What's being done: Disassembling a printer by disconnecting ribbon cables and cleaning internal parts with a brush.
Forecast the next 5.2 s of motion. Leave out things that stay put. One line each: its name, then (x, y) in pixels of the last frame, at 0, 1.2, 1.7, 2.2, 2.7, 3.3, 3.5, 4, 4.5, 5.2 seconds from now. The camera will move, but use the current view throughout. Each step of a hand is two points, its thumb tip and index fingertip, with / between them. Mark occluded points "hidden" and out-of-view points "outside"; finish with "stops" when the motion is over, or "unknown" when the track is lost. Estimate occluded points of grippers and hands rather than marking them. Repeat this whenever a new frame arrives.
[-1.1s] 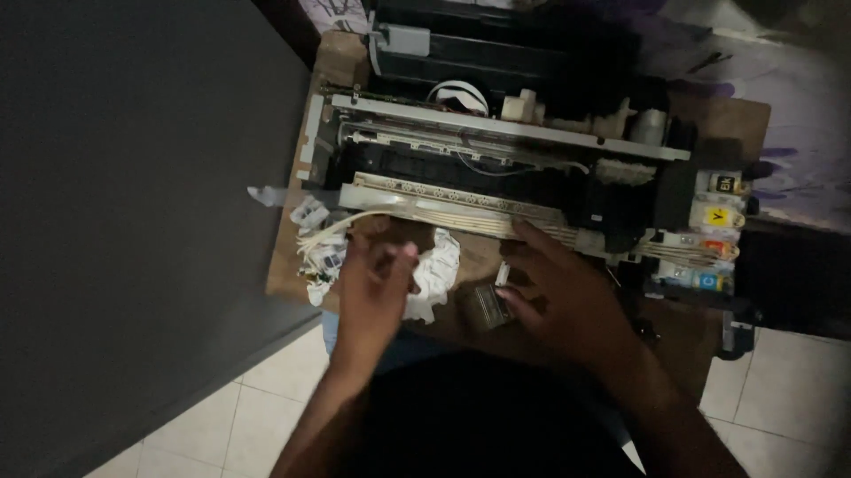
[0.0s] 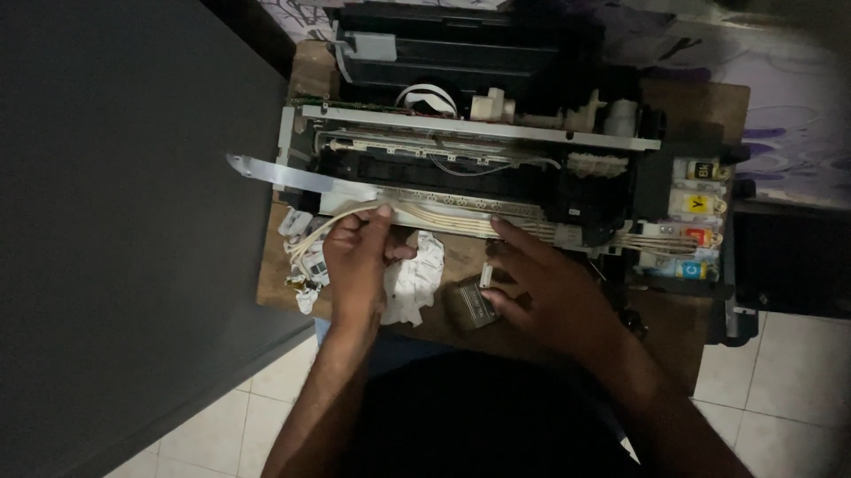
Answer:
cream ink tube bundle with clear plastic strip: (439, 220) (440, 220) (439, 218) (441, 215) (437, 211) (419, 246) (414, 257) (425, 256) (401, 251) (379, 256)
small white plastic clip: (487, 275) (487, 275) (486, 273) (487, 272) (486, 272) (483, 278) (489, 279) (498, 278) (436, 277) (395, 258)
left hand: (384, 209)/(381, 219) (443, 221)/(443, 248) (442, 221)/(446, 243) (452, 224)/(444, 237) (458, 230)/(440, 226) (413, 255)/(409, 246) (385, 283)/(381, 269) (350, 229)/(359, 231) (353, 218)/(366, 228) (355, 221)/(364, 229)
right hand: (486, 295)/(486, 260) (489, 294)/(489, 260) (488, 289)/(493, 260) (487, 289)/(490, 260) (484, 291)/(488, 259) (483, 296)/(487, 264) (494, 301)/(490, 271) (501, 301)/(497, 273) (442, 301)/(434, 266) (408, 277)/(402, 251)

